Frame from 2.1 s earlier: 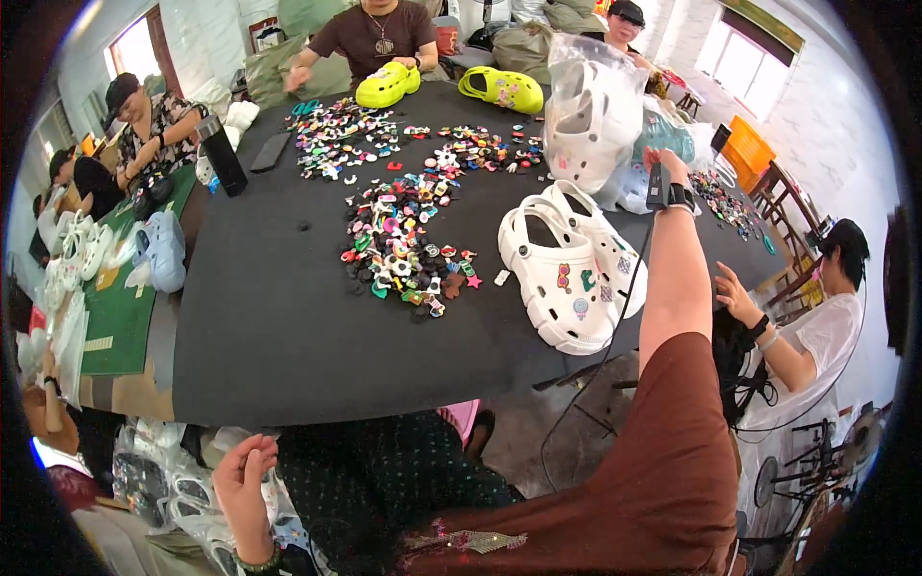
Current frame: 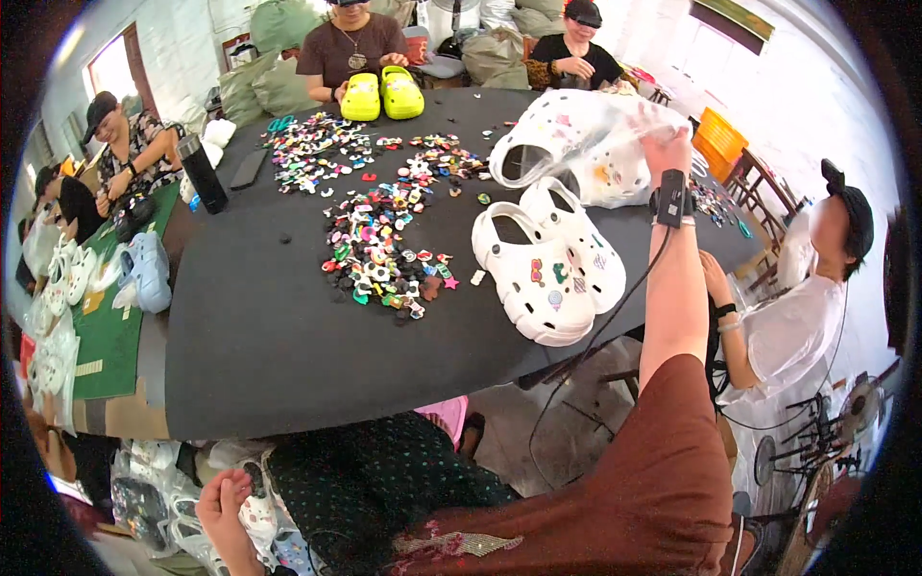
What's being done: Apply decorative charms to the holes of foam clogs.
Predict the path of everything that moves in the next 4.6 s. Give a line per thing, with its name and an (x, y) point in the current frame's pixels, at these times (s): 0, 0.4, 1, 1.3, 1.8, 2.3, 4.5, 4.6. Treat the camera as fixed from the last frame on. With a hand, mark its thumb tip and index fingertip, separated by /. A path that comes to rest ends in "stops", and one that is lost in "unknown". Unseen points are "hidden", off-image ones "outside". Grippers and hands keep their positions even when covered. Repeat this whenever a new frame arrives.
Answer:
clear plastic bag with white clog: (619, 147) (637, 181) (620, 216) (631, 258) stops
clear plastic zip bag: (138, 501) (138, 501) (138, 501) (138, 501) (138, 501) (128, 512) (142, 520) (138, 505)
black clog with white and teal charms: hidden hidden hidden hidden (137, 543) (135, 521) (138, 529) (127, 511)
black clog with pink flower charm: hidden hidden hidden hidden (132, 518) (136, 495) (158, 499) (157, 487)
left hand: (228, 482)/(236, 473) (238, 485)/(244, 475) (235, 504)/(240, 494) (225, 503)/(229, 492) (230, 528)/(232, 524) (168, 531)/(169, 536) (178, 536)/(175, 536) (160, 540)/(156, 537)
right hand: (668, 121)/(654, 112) (669, 155)/(672, 151) (647, 179)/(652, 177) (551, 180)/(549, 157) (299, 397)/(281, 371) (298, 411)/(276, 371) (300, 412)/(267, 374) (291, 417)/(260, 378)

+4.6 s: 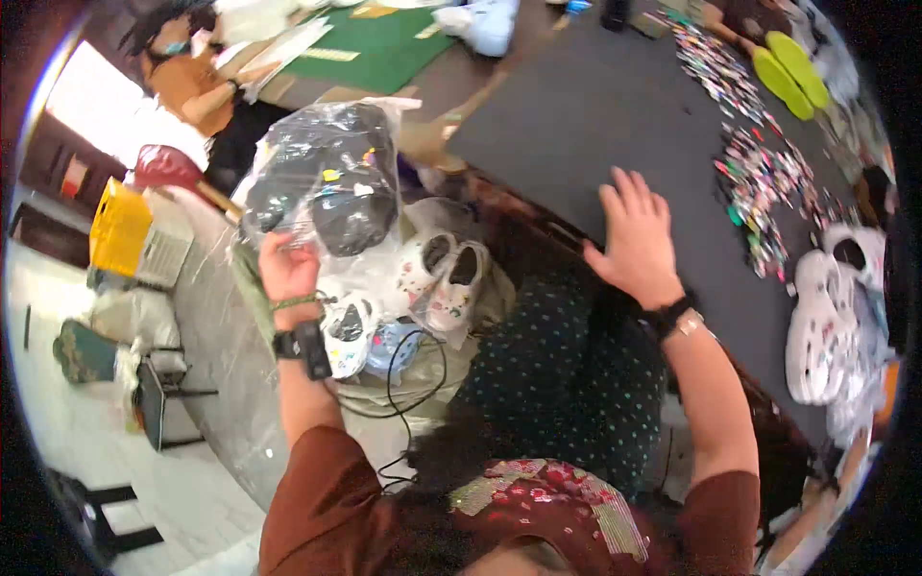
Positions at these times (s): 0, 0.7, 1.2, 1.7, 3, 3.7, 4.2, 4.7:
clear plastic zip bag: (326, 180) (682, 229) (637, 170) (647, 169) (705, 204) (674, 203) (687, 198) (687, 201)
black clog with white and teal charms: (285, 180) (684, 201) (635, 130) (648, 123) (791, 208) (788, 212) (819, 224) (841, 233)
black clog with pink flower charm: (356, 184) (658, 256) (611, 195) (612, 196) (730, 206) (711, 208) (742, 214) (757, 216)
left hand: (286, 234)/(282, 228) (502, 161)/(510, 159) (507, 122)/(523, 107) (507, 109)/(478, 101) (582, 269)/(570, 302) (590, 309)/(578, 309) (648, 317)/(652, 278) (655, 256)/(653, 261)
right hand: (594, 243)/(608, 188) (613, 314)/(612, 299) (625, 307)/(626, 294) (735, 212)/(727, 228) (634, 289)/(619, 315) (776, 237)/(762, 251) (703, 277)/(692, 292) (682, 311)/(685, 321)

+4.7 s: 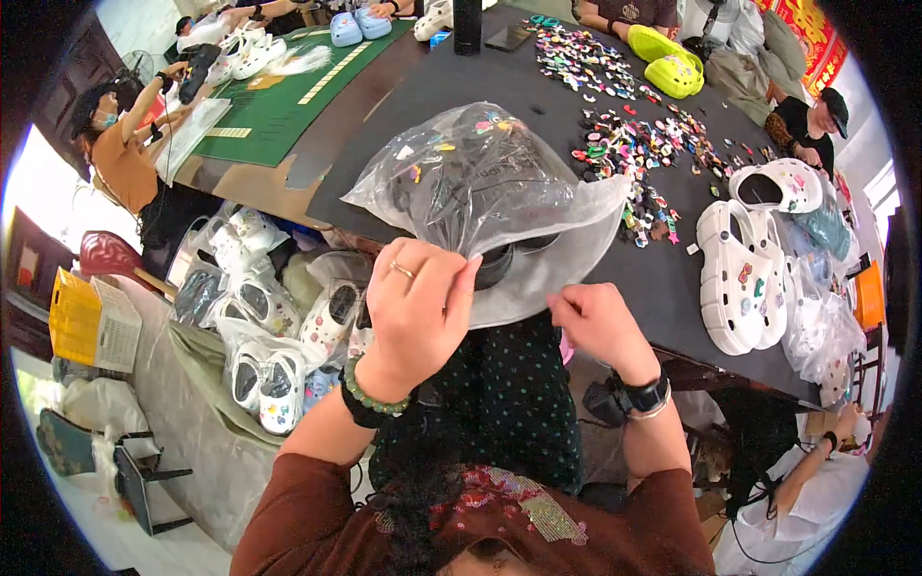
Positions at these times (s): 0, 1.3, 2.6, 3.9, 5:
clear plastic zip bag: (487, 202) (509, 274) (360, 176) (326, 74) (326, 74)
black clog with white and teal charms: (507, 166) (468, 313) (528, 269) (501, 165) (425, 185)
black clog with pink flower charm: (447, 199) (513, 224) (621, 229) (617, 201) (531, 238)
yellow shoe charm: hidden (493, 216) (621, 204) hidden (530, 234)
left hand: (468, 262)/(458, 269) (362, 200)/(348, 184) (314, 240)/(317, 231) (440, 245)/(409, 187) (384, 178)/(383, 147)
right hand: (551, 305)/(562, 313) (582, 347)/(578, 342) (647, 326)/(647, 314) (595, 277)/(595, 265) (514, 316)/(510, 281)

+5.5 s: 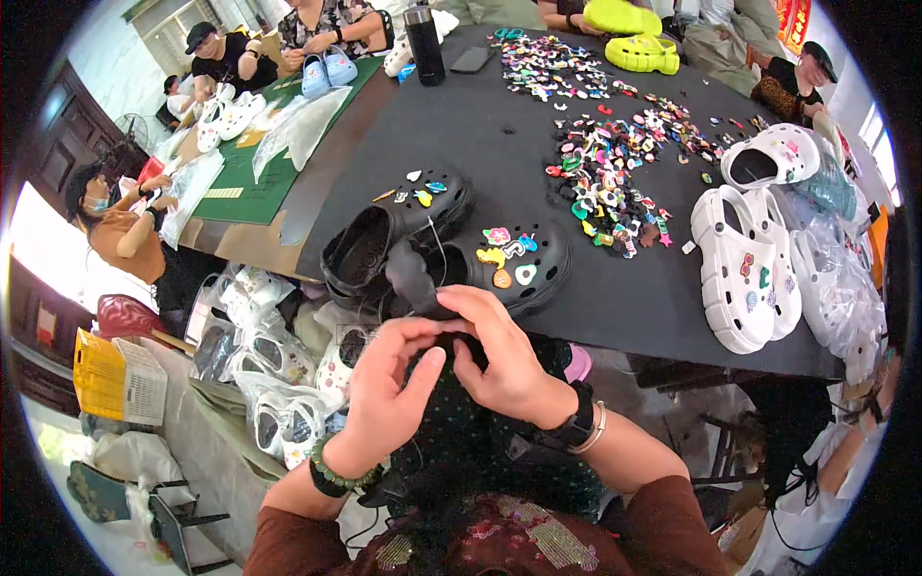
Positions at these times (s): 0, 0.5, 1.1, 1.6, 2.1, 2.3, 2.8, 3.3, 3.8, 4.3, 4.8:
black clog with pink flower charm: (487, 269) (488, 274) (493, 243) (496, 255) (499, 250) (495, 255) (490, 257) (491, 256) stops
yellow shoe charm: (491, 256) (486, 274) (493, 240) (494, 264) (497, 263) (496, 265) (499, 262) (499, 256) (502, 241) (503, 232) (503, 227)
left hand: (439, 359)/(435, 334) (463, 282)/(475, 264) (502, 253)/(500, 233) (497, 271)/(497, 252) (502, 277)/(503, 253) (499, 286)/(499, 248) (500, 290)/(501, 254) (501, 293)/(502, 252) (501, 281)/(501, 248) (496, 252)/(496, 239) (494, 262)/(494, 239)
right hand: (460, 346)/(446, 294) (515, 324)/(528, 295) (541, 290)/(550, 268) (545, 262)/(551, 244) (518, 276)/(505, 238) (512, 300)/(503, 243) (508, 285)/(510, 242) (510, 262)/(513, 243) (512, 247)/(513, 236) (515, 237)/(508, 220) (512, 226)/(508, 221)

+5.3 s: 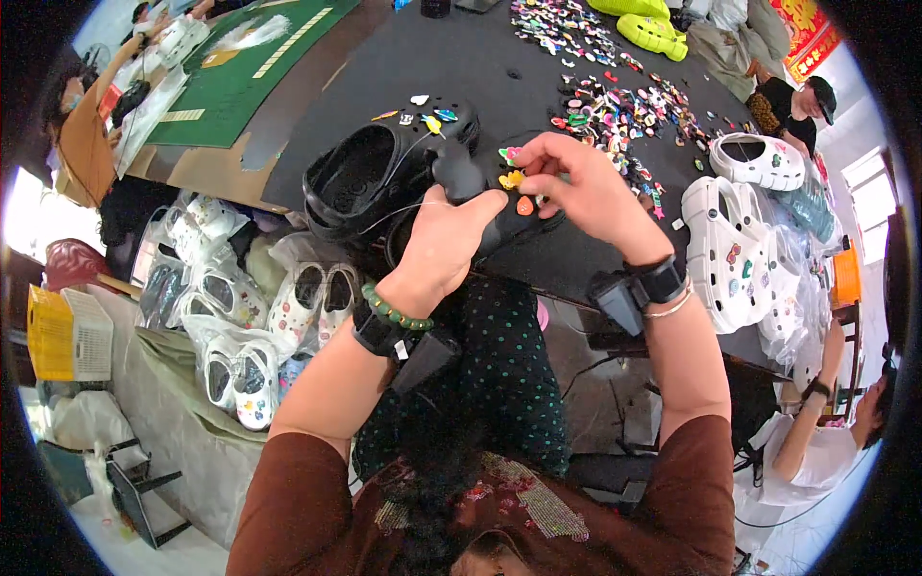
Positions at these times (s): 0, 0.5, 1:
right hand: (522, 184)/(520, 168) (528, 202)/(522, 182) (524, 204)/(524, 192)

